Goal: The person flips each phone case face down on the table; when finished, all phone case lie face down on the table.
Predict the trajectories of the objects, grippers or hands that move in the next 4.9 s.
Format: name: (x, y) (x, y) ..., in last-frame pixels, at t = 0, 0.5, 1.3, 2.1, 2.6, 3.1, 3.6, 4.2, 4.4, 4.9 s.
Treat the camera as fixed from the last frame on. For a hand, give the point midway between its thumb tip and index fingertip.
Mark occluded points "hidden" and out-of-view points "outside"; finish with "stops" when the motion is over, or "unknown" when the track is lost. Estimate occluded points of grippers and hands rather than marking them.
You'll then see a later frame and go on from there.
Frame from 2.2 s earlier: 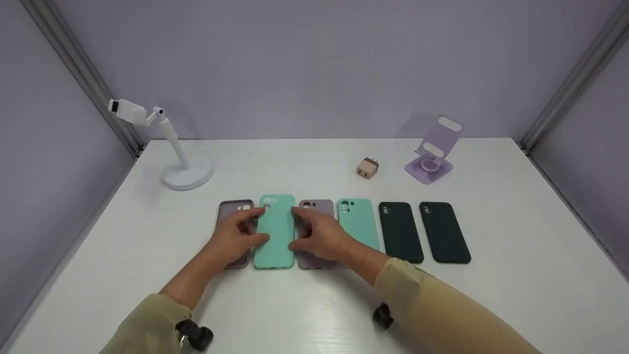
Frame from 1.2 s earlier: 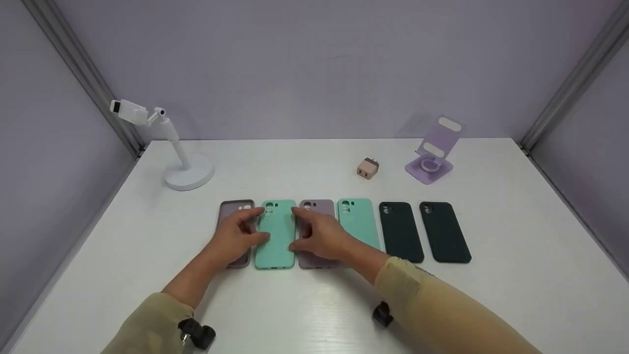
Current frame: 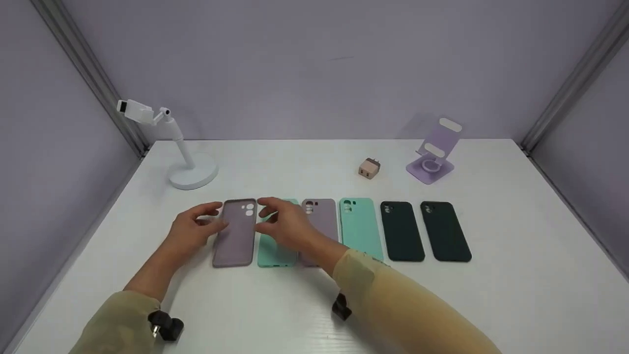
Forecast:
mauve phone case: (236, 232) (236, 232) (235, 232) (235, 232) (234, 229) (239, 227) (241, 227) (250, 226) (251, 226) (256, 227)
left hand: (227, 211) (228, 218) (228, 220) (227, 220) (227, 212) (235, 206) (238, 205) (250, 208) (254, 210) (260, 215)
right hand: (258, 212) (251, 225) (250, 232) (250, 234) (250, 235) (249, 232) (247, 217) (256, 205) (259, 203) (265, 202)

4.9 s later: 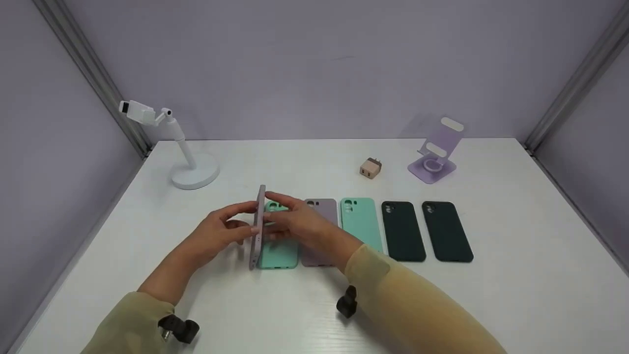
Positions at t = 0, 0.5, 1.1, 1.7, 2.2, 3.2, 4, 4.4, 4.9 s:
mauve phone case: (258, 227) (262, 227) (264, 227) (258, 220) (247, 223) (237, 227) (237, 230) stops
left hand: (261, 215) (265, 220) (265, 221) (252, 214) (239, 213) (230, 214) stops
right hand: (266, 202) (268, 204) (271, 204) (269, 200) (263, 208) (255, 218) (256, 222) stops

